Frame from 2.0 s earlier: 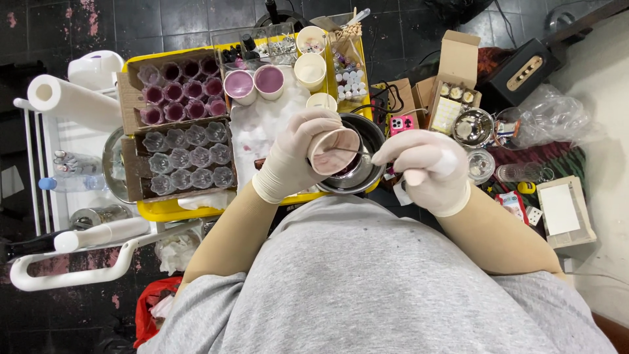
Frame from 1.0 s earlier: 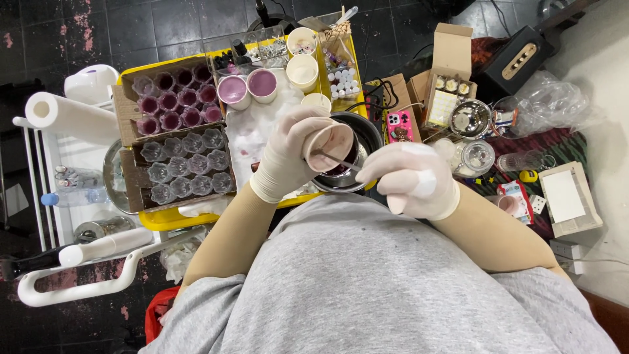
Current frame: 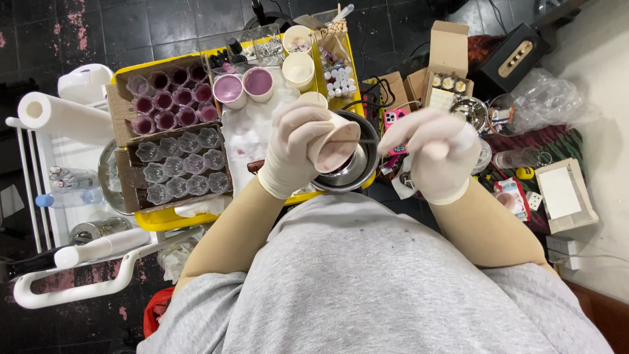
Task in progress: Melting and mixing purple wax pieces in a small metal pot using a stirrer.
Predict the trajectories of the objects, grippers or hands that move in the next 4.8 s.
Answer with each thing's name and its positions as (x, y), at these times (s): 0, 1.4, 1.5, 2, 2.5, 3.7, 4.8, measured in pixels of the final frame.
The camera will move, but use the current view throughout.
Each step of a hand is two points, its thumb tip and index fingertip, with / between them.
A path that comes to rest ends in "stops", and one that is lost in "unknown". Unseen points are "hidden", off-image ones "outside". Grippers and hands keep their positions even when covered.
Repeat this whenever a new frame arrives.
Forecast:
thin metal stirrer: (360, 141) (355, 162) (353, 158) (357, 153) (352, 152) (355, 155) (365, 157)
left hand: (347, 138)/(324, 122) (334, 133)/(330, 120) (334, 137)/(331, 120) (332, 139)/(330, 122) (332, 139)/(331, 122) (328, 146)/(329, 120) (328, 149)/(323, 118)
right hand: (437, 153)/(413, 145) (377, 236)/(388, 201) (382, 231)/(389, 196) (384, 220)/(394, 187) (379, 220)/(391, 189) (374, 217)/(380, 192) (406, 210)/(406, 186)

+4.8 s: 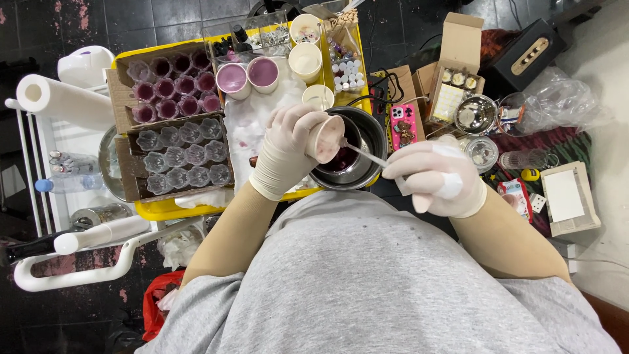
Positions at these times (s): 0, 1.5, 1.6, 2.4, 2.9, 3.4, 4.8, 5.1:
paper cup with pink wax residue: (325, 139) (328, 130) (325, 132) (316, 133) (317, 140) (320, 145) (322, 151) (325, 147)
thin metal stirrer: (366, 154) (361, 140) (365, 130) (344, 142) (347, 142) (346, 141) (342, 173) (342, 163)
left hand: (329, 145)/(324, 114) (331, 145)/(327, 107) (329, 145)/(322, 106) (328, 126)/(302, 118) (331, 128)/(303, 122) (329, 135)/(311, 122) (336, 149)/(315, 126) (336, 151)/(322, 120)
right hand: (405, 210)/(406, 186) (406, 174)/(406, 160) (408, 172)/(409, 154) (384, 189)/(390, 182) (393, 181)/(392, 174) (426, 175)/(409, 161) (400, 219)/(393, 202) (397, 190)/(393, 177)

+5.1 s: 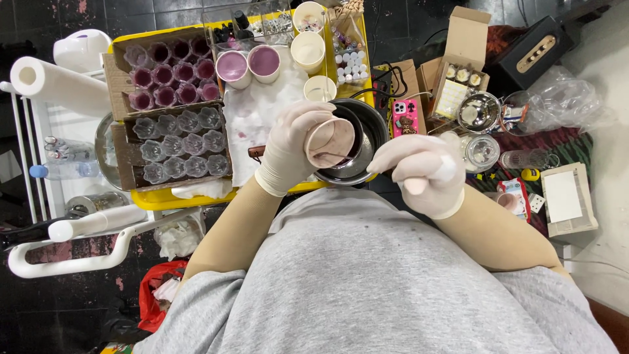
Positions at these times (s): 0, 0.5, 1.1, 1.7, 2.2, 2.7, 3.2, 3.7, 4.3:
thin metal stirrer: (346, 158) (357, 166) (348, 168) (336, 169) (338, 166) (336, 173) (356, 135) (351, 143) (354, 166)
left hand: (338, 146)/(326, 114) (338, 146)/(325, 107) (338, 143)/(323, 102) (337, 152)/(327, 109) (334, 163)/(329, 122) (333, 162)/(335, 126) (336, 167)/(326, 122) (341, 164)/(330, 125) (342, 165)/(333, 128)
right hand: (401, 186)/(397, 173) (404, 234)/(403, 199) (380, 243)/(389, 211) (377, 241)/(383, 209) (392, 212)/(388, 196) (374, 212)/(374, 201) (403, 166)/(398, 154) (382, 194)/(390, 173) (394, 194)/(394, 182)

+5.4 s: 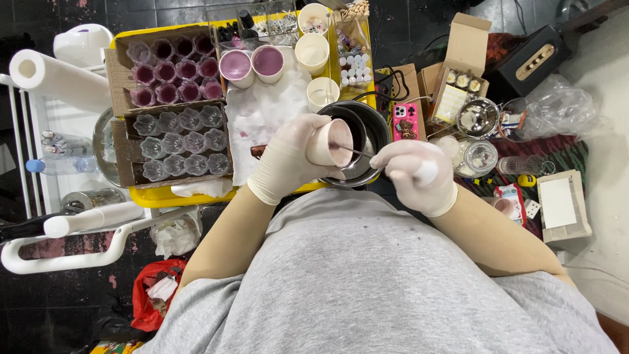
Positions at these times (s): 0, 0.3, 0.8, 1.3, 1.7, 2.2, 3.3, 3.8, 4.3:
paper cup with pink wax residue: (330, 144) (298, 119) (286, 122) (288, 122) (293, 123) (290, 121) (289, 128) (289, 129) (309, 121)
thin metal stirrer: (355, 151) (382, 118) (356, 132) (349, 134) (359, 132) (367, 129) (365, 135) (361, 131) (349, 126)
left hand: (342, 177)/(328, 122) (322, 155)/(289, 100) (302, 146)/(268, 98) (304, 145)/(273, 99) (307, 147)/(278, 100) (285, 133)/(278, 98) (281, 127)/(279, 103) (274, 122)/(281, 102) (278, 89)/(308, 99)
right hand: (390, 166)/(390, 168) (471, 107)/(450, 112) (382, 125)/(375, 129) (381, 120)/(371, 125) (387, 119)/(376, 124) (415, 109)/(405, 112) (426, 105)/(411, 106) (426, 101)/(413, 100) (414, 158)/(399, 150)

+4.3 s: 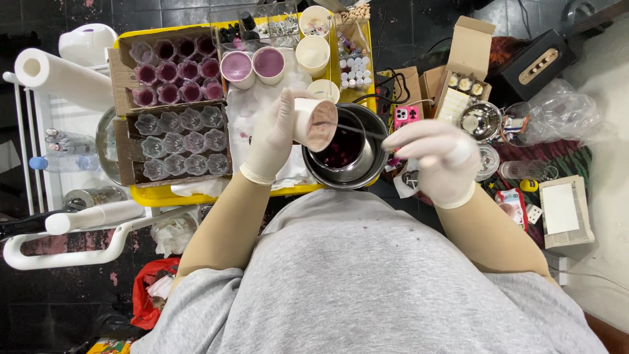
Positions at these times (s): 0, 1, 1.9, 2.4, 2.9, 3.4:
paper cup with pink wax residue: (314, 124) (318, 134) (315, 134) (315, 136) (317, 141) (318, 144)
thin metal stirrer: (356, 130) (340, 152) (347, 152) (353, 153) (356, 157) (354, 159)
left hand: (285, 92)/(314, 101) (297, 99)/(320, 111) (297, 100)/(316, 114) (298, 104)/(318, 117) (300, 107)/(318, 121) (303, 111)/(320, 125)
right hand: (420, 162)/(405, 153) (359, 208)/(364, 189) (374, 206)/(378, 184) (382, 205)/(387, 186) (385, 214)/(389, 193) (389, 213)/(392, 193)

